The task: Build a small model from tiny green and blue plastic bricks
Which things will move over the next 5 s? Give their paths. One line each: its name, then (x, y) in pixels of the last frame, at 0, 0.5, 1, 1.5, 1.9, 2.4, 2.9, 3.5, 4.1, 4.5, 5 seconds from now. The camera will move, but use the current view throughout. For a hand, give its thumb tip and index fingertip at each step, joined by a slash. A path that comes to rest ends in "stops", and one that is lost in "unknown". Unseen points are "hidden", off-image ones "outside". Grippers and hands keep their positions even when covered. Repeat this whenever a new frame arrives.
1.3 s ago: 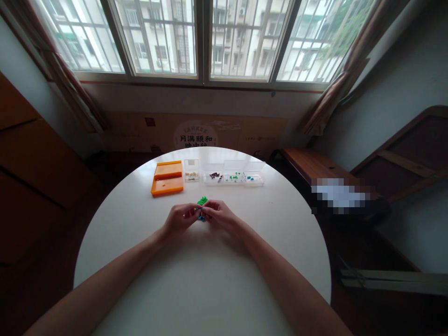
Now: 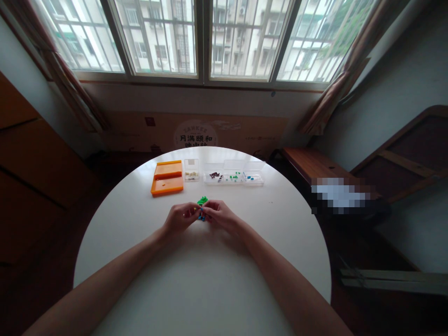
tiny blue brick: hidden hidden hidden hidden hidden (202, 209) (237, 183) (249, 179) stops
right hand: (202, 208)/(203, 212) (202, 209)/(203, 212) (202, 207)/(202, 209) (202, 210)/(203, 208) (202, 209)/(202, 208) (202, 209)/(203, 209) (239, 181)/(241, 182) (252, 175)/(254, 179) (218, 200)/(228, 211) (225, 195)/(224, 210) (229, 194)/(220, 201)

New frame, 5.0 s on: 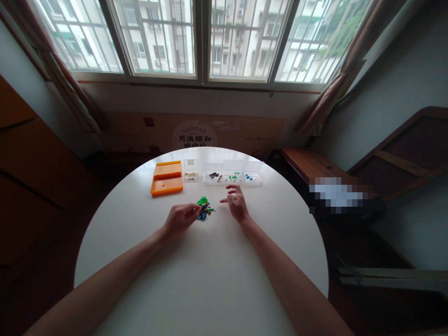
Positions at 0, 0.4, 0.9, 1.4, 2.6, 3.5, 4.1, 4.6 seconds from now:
right hand: (228, 194)/(220, 201) (212, 207)/(210, 207) (213, 211)/(211, 211) (213, 201)/(213, 202) (206, 214)/(204, 213) stops

